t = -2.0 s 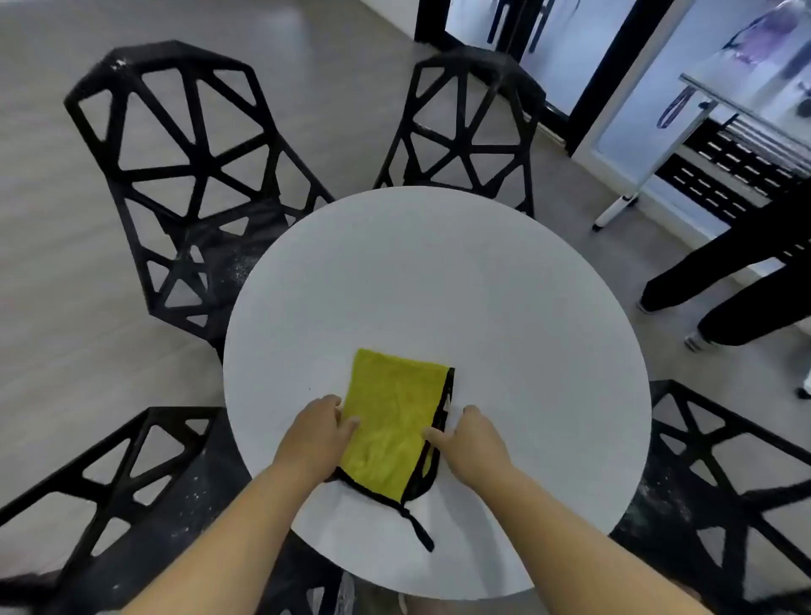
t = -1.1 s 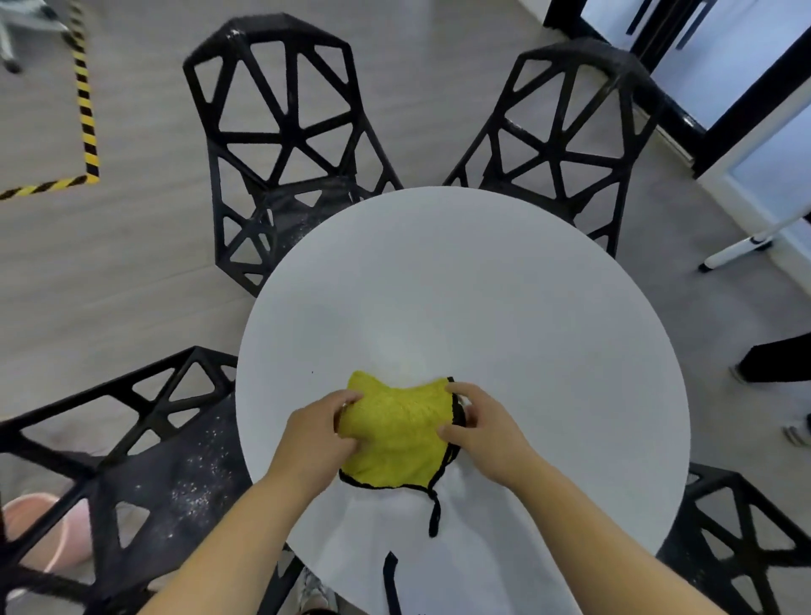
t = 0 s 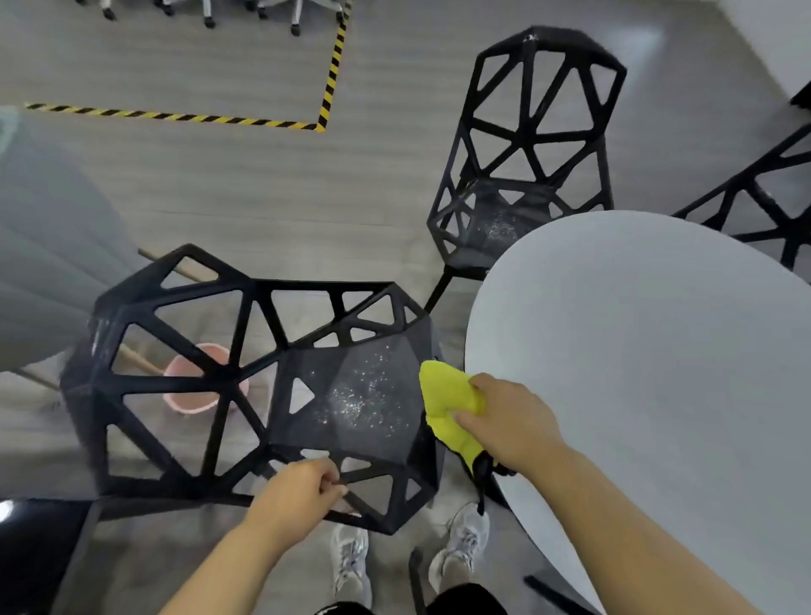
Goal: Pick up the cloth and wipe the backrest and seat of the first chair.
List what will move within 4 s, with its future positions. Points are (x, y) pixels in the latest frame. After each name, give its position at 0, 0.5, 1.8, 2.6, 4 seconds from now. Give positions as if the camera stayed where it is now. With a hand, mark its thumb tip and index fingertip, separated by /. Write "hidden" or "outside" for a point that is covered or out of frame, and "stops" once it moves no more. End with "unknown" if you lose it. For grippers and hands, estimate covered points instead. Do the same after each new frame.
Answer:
yellow cloth with black trim: (452, 410) (371, 473) (318, 460) (273, 414) (118, 316)
black lattice plastic chair: (272, 387) (272, 387) (247, 414) (294, 384) (275, 371)
left hand: (345, 486)/(339, 488) (265, 514)/(245, 529) (177, 502)/(139, 509) (171, 446)/(168, 442) (132, 414)/(131, 421)
right hand: (453, 402)/(466, 376) (370, 465)/(385, 442) (318, 458)/(331, 436) (270, 417)/(274, 407) (97, 326)/(91, 290)

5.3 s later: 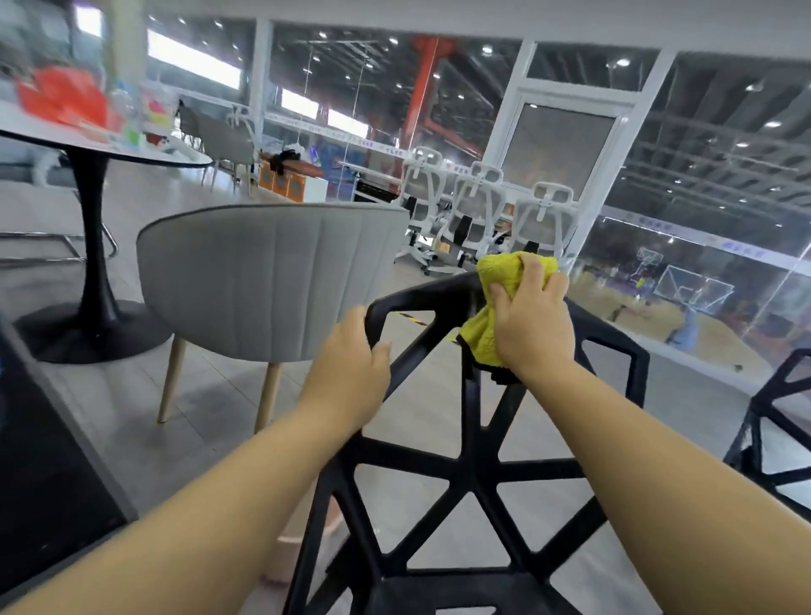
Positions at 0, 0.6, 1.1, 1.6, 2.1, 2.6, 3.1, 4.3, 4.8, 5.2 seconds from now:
yellow cloth with black trim: (498, 298) (478, 286) (493, 292) (600, 331) (599, 334) (580, 327) (608, 388) (629, 432) (612, 442) (600, 474)
black lattice plastic chair: (471, 507) (487, 465) (486, 465) (490, 469) (488, 473) (487, 475) (482, 477) (486, 496) (483, 500) (472, 508)
left hand: (385, 329)/(382, 316) (436, 287)/(435, 274) (431, 291)/(437, 278) (439, 291)/(441, 271) (426, 312)/(426, 288) (438, 343)/(463, 299) (486, 401)/(476, 374) (490, 427)/(485, 401) (467, 442)/(471, 411) (422, 478)/(448, 422)
right hand: (498, 278)/(525, 255) (468, 289)/(493, 252) (493, 268)/(503, 254) (607, 315)/(625, 305) (592, 319)/(615, 299) (571, 320)/(595, 293) (613, 385)/(605, 366) (612, 420)/(637, 393) (608, 456)/(618, 414) (591, 468)/(623, 452)

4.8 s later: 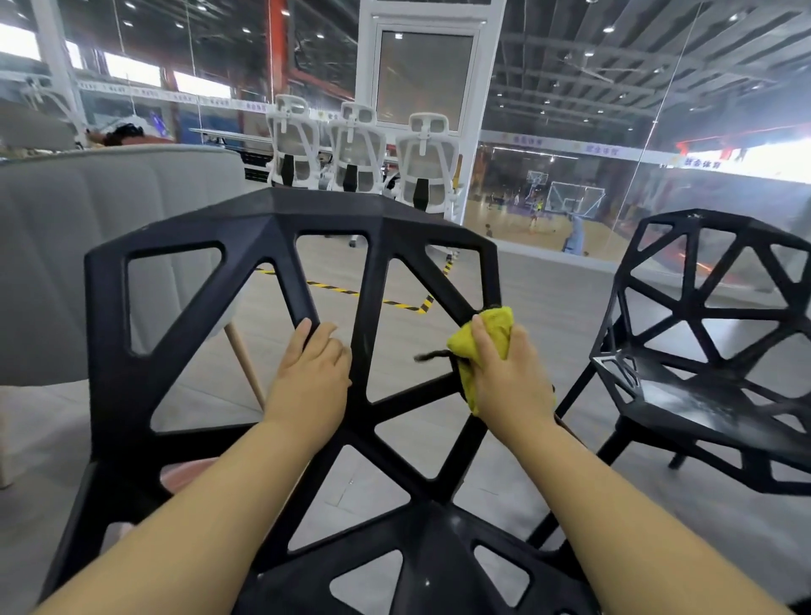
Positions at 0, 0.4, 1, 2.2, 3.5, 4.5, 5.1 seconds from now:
yellow cloth with black trim: (479, 346) (473, 383) (422, 312) (288, 246) (172, 360) (103, 363) (171, 450)
black lattice plastic chair: (359, 450) (346, 464) (345, 465) (324, 491) (301, 497) (277, 512) (303, 534)
left hand: (331, 394)/(326, 360) (282, 452)/(298, 381) (300, 418)/(273, 412) (135, 440)/(102, 401) (83, 411)/(100, 439) (75, 475)/(111, 448) (90, 475)/(78, 442)
right hand: (478, 362)/(480, 316) (462, 380)/(492, 354) (405, 306)/(425, 268) (271, 244)/(287, 205) (162, 380)/(148, 325) (123, 402)/(74, 351) (169, 484)/(150, 429)

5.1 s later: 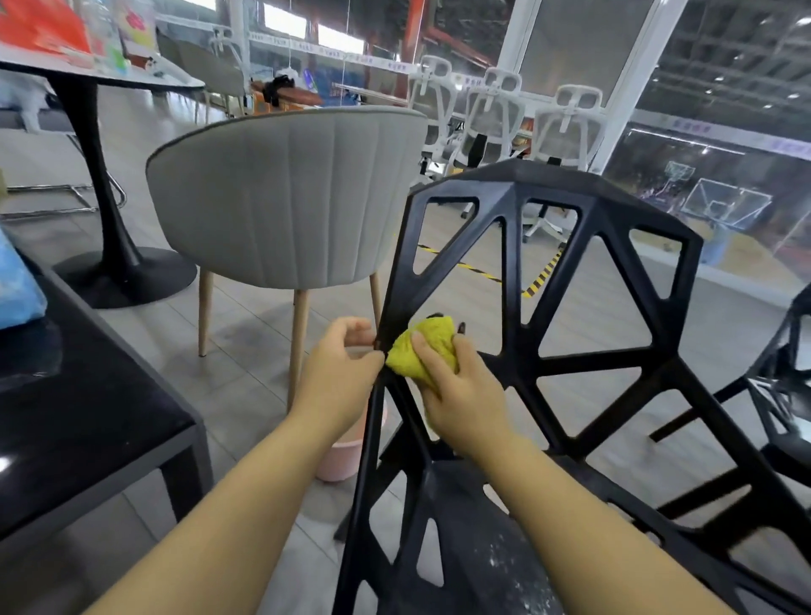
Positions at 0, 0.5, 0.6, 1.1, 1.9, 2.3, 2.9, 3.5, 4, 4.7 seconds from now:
yellow cloth with black trim: (421, 349) (460, 381) (404, 362) (441, 446) (491, 406) (535, 373) (653, 373) (574, 448) (520, 445) (444, 417)
black lattice plastic chair: (526, 431) (533, 444) (523, 442) (527, 455) (527, 445) (520, 454) (523, 449) (516, 451) (534, 451) (549, 439)
left hand: (379, 349)/(378, 325) (387, 330)/(381, 322) (371, 337)/(382, 333) (381, 336)/(379, 321) (424, 403)/(423, 394) (422, 411)/(421, 406) (463, 429)/(459, 417) (456, 412)/(461, 404) (439, 420)/(450, 418) (395, 357)/(399, 381)
right hand: (414, 372)/(411, 330) (455, 363)/(476, 342) (396, 364)/(409, 324) (438, 440)/(434, 408) (480, 434)/(484, 397) (538, 401)/(532, 361) (651, 363)/(657, 348) (572, 465)/(572, 443) (509, 428)/(520, 392) (435, 406)/(435, 377)

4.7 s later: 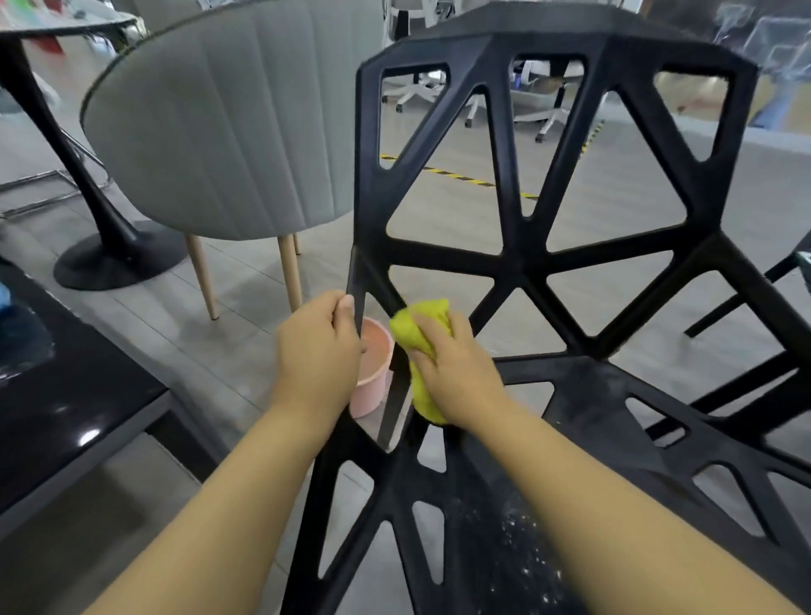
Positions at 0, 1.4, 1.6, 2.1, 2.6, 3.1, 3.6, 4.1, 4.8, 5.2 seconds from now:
yellow cloth with black trim: (419, 349) (406, 305) (390, 294) (431, 446) (401, 574) outside (451, 427) outside outside (495, 363)
black lattice plastic chair: (526, 359) (538, 363) (538, 363) (534, 387) (533, 392) (531, 411) (528, 419) (530, 441) (546, 428) (549, 359)
left hand: (336, 292)/(350, 318) (347, 353)/(372, 357) (344, 355)/(364, 362) (336, 411)/(368, 410) (338, 412)/(357, 430) (325, 464)/(342, 493) (339, 467)/(346, 490) (332, 473)/(343, 508) (352, 472)/(346, 462) (432, 412)/(427, 402)
right hand: (407, 339)/(406, 307) (396, 271)/(412, 247) (377, 266)/(385, 249) (420, 425)/(430, 390) (366, 555)/(361, 494) outside/(351, 586) (447, 402)/(462, 386) outside (449, 614)/(434, 558) (486, 343)/(492, 323)

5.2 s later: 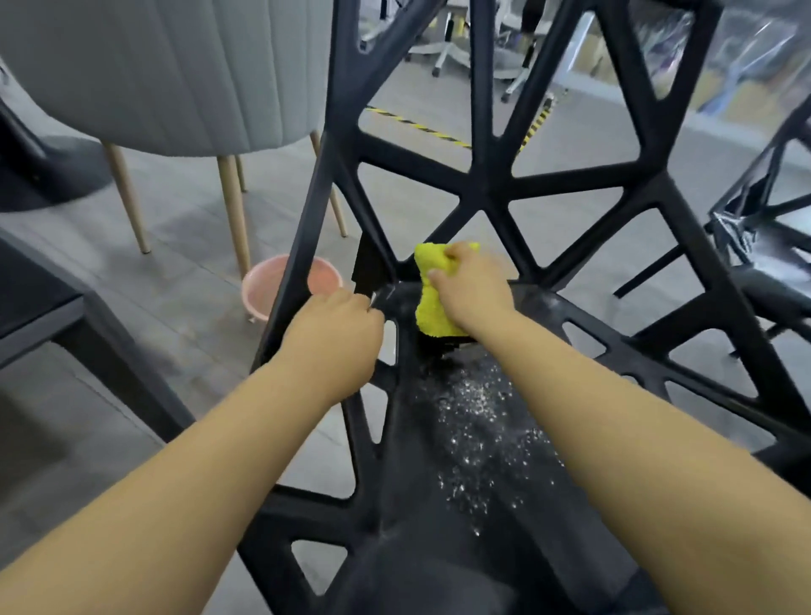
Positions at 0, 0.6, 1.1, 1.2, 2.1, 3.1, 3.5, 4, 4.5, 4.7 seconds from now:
yellow cloth with black trim: (438, 289) (493, 298) (453, 303) (416, 310) (430, 334) (517, 347) (418, 383) (438, 371) (437, 365) (429, 328)
black lattice plastic chair: (488, 279) (478, 277) (482, 273) (480, 279) (481, 287) (498, 277) (501, 276) (498, 276) (497, 271) (495, 254)
left hand: (372, 327)/(368, 319) (364, 327)/(359, 321) (347, 334)/(356, 334) (352, 332)/(358, 337) (367, 328)/(375, 320) (393, 308)/(399, 305) (365, 373)/(355, 374) (319, 396)/(340, 380) (353, 359)/(359, 356) (361, 314)/(366, 312)
right hand: (431, 268)/(439, 252) (493, 304)/(489, 293) (452, 298)/(456, 288) (407, 314)/(408, 291) (423, 341)/(426, 312) (511, 346)/(506, 327) (415, 386)/(401, 356) (437, 365)/(420, 348) (438, 358)/(418, 349) (431, 324)/(415, 313)

